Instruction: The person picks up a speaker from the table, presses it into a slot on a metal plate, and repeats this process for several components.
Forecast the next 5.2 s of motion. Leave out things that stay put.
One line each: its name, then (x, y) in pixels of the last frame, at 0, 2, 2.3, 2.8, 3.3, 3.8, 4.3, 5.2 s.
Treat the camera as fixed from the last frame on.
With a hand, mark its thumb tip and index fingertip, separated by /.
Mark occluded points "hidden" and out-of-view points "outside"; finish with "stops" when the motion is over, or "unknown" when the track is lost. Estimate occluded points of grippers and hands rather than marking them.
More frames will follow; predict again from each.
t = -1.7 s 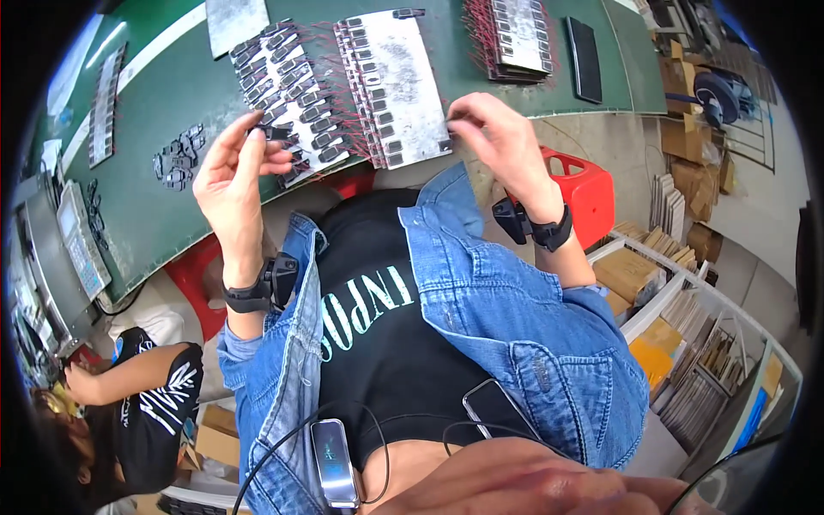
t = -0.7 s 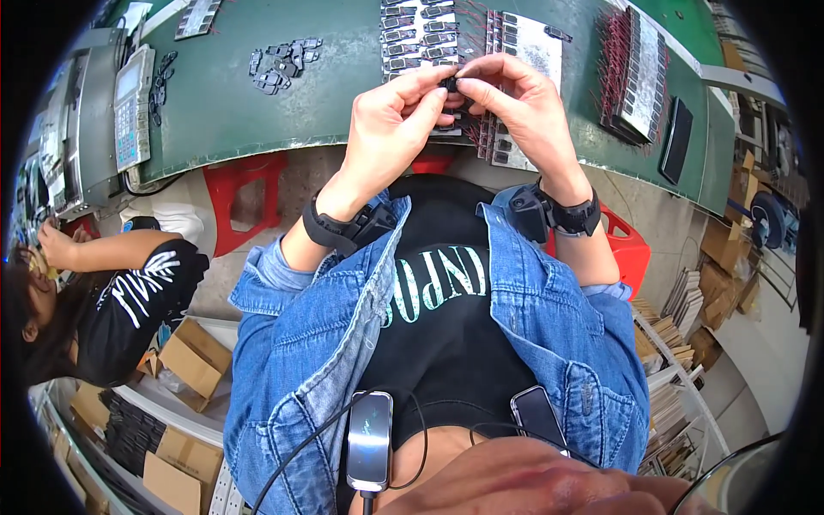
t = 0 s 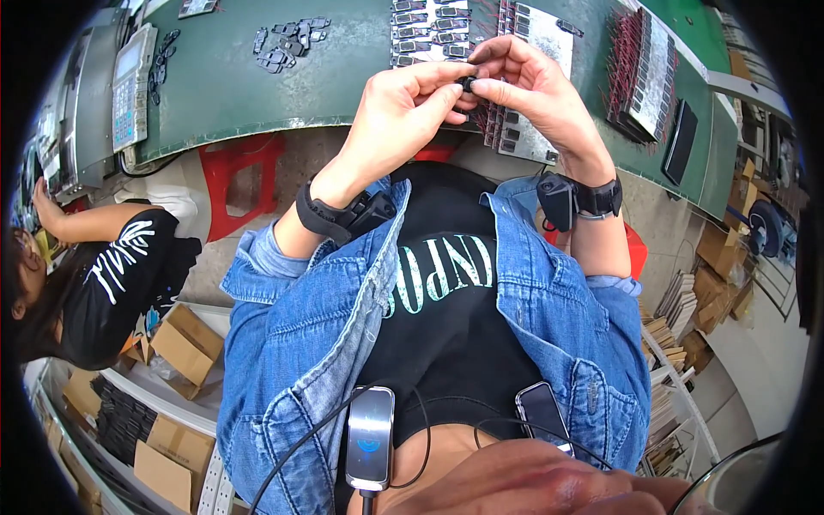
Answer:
black smartphone: (680, 142) (680, 142) (680, 142) (680, 142) (675, 141) (701, 145) (701, 134) (709, 143)
black plastic speaker housing: (466, 84) (556, 56) (556, 48) (571, 40) stops
left hand: (458, 88)/(472, 67) (403, 60)/(406, 38) (393, 69)/(404, 54) (363, 72)/(371, 59) (286, 67)/(287, 54) (286, 67)/(285, 54) (284, 76)/(282, 62) (320, 21)/(319, 14)
right hand: (480, 86)/(472, 59) (563, 64)/(565, 53) (568, 56)/(572, 46) (592, 64)/(597, 52) (656, 152)/(699, 178) (683, 156)/(723, 173) (693, 143)/(714, 155) (623, 154)/(609, 153)

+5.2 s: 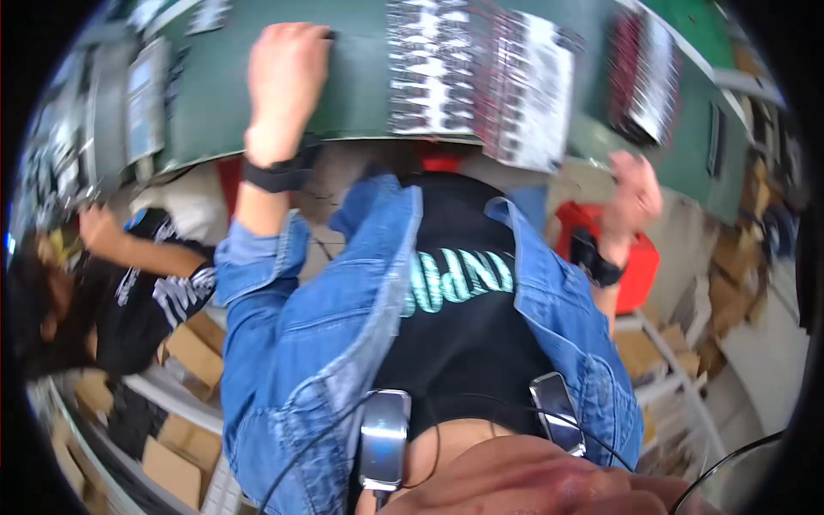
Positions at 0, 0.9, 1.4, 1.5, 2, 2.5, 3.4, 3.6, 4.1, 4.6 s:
black plastic speaker housing: hidden (345, 41) (372, 53) (380, 55) (335, 75) (346, 81) stops
small speaker with red wire: hidden (555, 157) (561, 163) (562, 163) (559, 161) (541, 145) (509, 140) stops
left hand: (321, 39)/(320, 31) (342, 36)/(342, 19) (352, 48)/(351, 45) (361, 50)/(359, 48) (327, 68)/(324, 65) (486, 138)/(493, 119) (497, 147)/(496, 133) (494, 146)/(495, 132) (490, 135)/(494, 126) (497, 137)/(498, 129)
right hand: (628, 160)/(615, 159) (562, 168)/(563, 152) (563, 172)/(565, 156) (562, 172)/(564, 158) (564, 165)/(562, 156) (548, 148)/(546, 129) (515, 142)/(511, 117) (511, 143)/(510, 116) (517, 139)/(510, 109) (523, 138)/(511, 120)

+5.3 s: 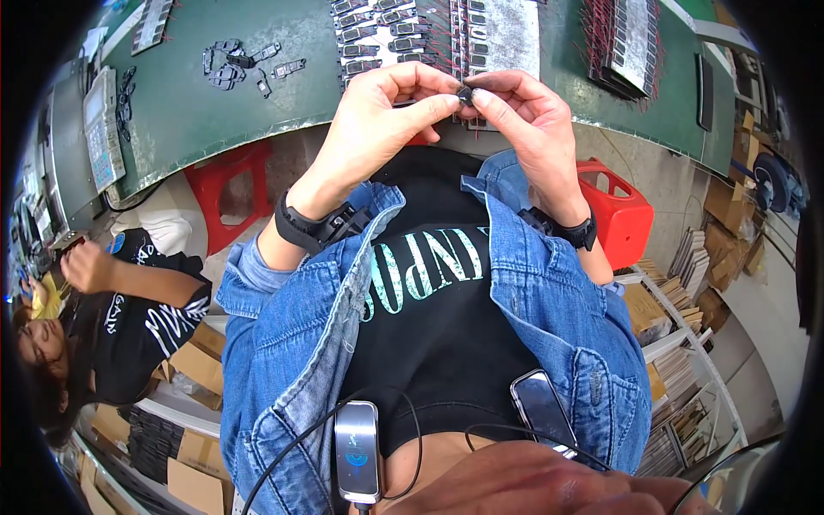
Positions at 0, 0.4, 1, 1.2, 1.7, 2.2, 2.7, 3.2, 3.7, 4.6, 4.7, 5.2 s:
small speaker with red wire: (465, 94) (462, 92) (457, 96) (457, 95) (457, 84) (461, 88) (474, 80) (478, 83) (480, 81) (586, 57) (580, 47) (547, 77)
left hand: (450, 97)/(454, 90) (446, 99)/(451, 90) (443, 103)/(448, 93) (447, 102)/(451, 93) (446, 87)/(451, 78) (454, 93)/(458, 85) (449, 86)/(456, 69) (450, 84)/(456, 73) (438, 79)/(437, 75) (257, 165)/(256, 168) (252, 182)/(246, 183) (285, 80)/(280, 66)
right hand: (481, 98)/(470, 81) (478, 96)/(466, 79) (472, 100)/(460, 83) (471, 99)/(461, 82) (463, 104)/(467, 79) (461, 107)/(471, 90) (483, 91)/(488, 75) (481, 92)/(484, 76) (485, 90)/(488, 74) (595, 69)/(583, 46) (590, 61)/(578, 38) (561, 83)/(545, 60)

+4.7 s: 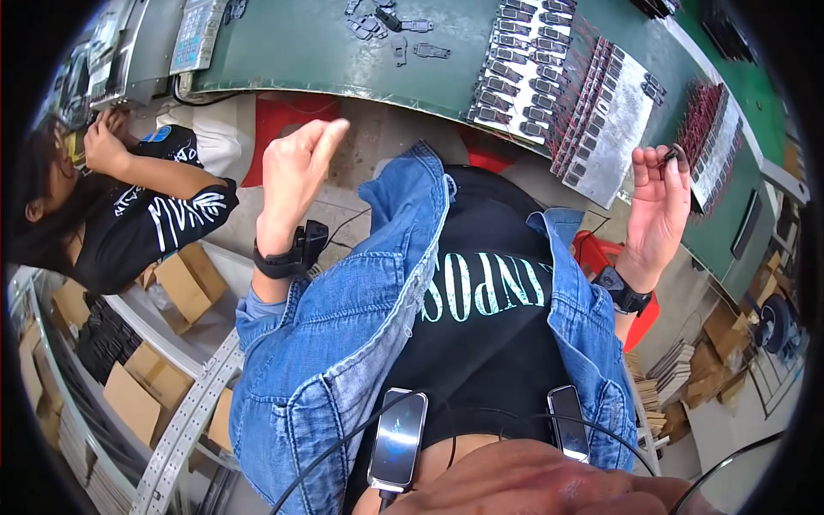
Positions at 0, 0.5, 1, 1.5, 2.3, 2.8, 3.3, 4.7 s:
black plastic speaker housing: (431, 51) (430, 52) (520, 83) (557, 113) (555, 128) (564, 126) (623, 118) hidden
small speaker with red wire: (672, 154) (638, 168) (582, 125) (563, 115) (558, 129) (559, 123) (619, 115) hidden
left hand: (340, 134)/(332, 133) (420, 59)/(422, 44) (515, 94)/(517, 72) (549, 122)/(560, 101) (546, 131)/(554, 116) (547, 117)/(550, 109) (560, 127)/(568, 112) (399, 57)/(387, 49)
right hand: (675, 170)/(673, 147) (647, 178)/(642, 153) (593, 137)/(585, 114) (576, 123)/(572, 106) (566, 132)/(566, 110) (578, 127)/(576, 96) (625, 126)/(632, 111) (624, 52)/(621, 40)

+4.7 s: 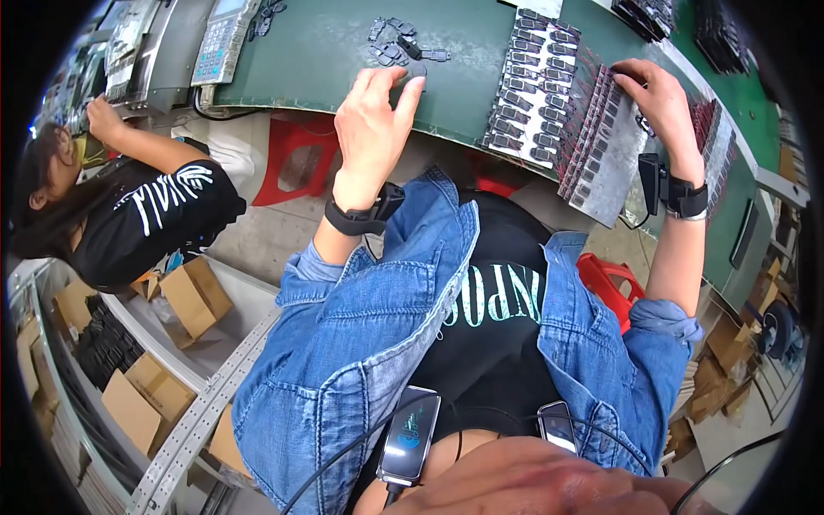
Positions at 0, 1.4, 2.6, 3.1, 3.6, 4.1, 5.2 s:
black plastic speaker housing: (417, 73) (562, 128) (557, 142) (558, 140) (560, 128) stops
left hand: (415, 85)/(404, 76) (548, 132)/(557, 114) unknown
right hand: (624, 77)/(621, 66) (589, 136)/(582, 123) (570, 145)/(567, 134) (570, 143)/(570, 124) (579, 144)/(585, 134) (572, 142)/(575, 131) (567, 146)/(572, 125)

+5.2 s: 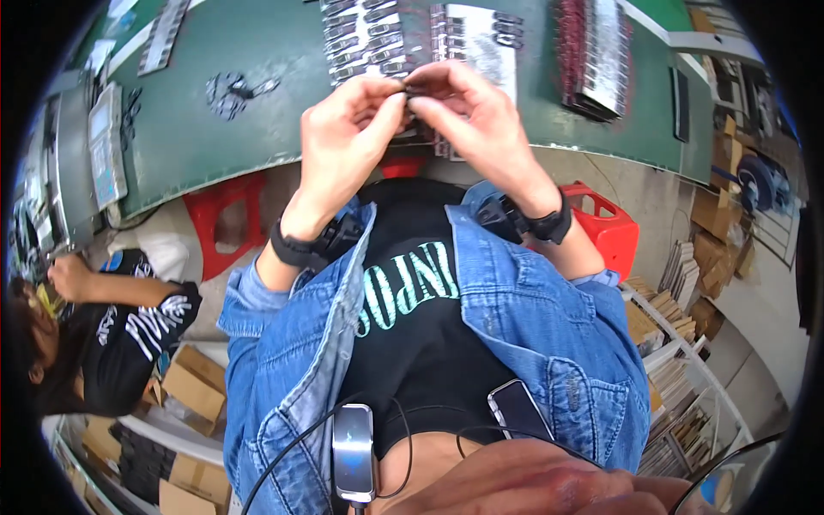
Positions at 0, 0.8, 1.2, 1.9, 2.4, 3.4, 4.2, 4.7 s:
black plastic speaker housing: (411, 93) (502, 55) stops
black plastic speaker housing: (266, 86) (266, 86) (266, 86) (271, 80) (309, 69) (391, 81) (398, 105) (398, 103)
left hand: (405, 101)/(408, 92) (364, 111)/(372, 94) (265, 101)/(268, 88) (273, 86)/(272, 70) (295, 67)/(297, 46) (377, 91)/(381, 77) (383, 108)/(401, 91) (387, 105)/(400, 90)
right hand: (422, 103)/(418, 80) (514, 60)/(514, 48) (519, 62)/(519, 48) (477, 151)/(474, 132) (475, 150)/(474, 132) (413, 92)/(409, 76) (417, 100)/(412, 89) (413, 102)/(413, 95)

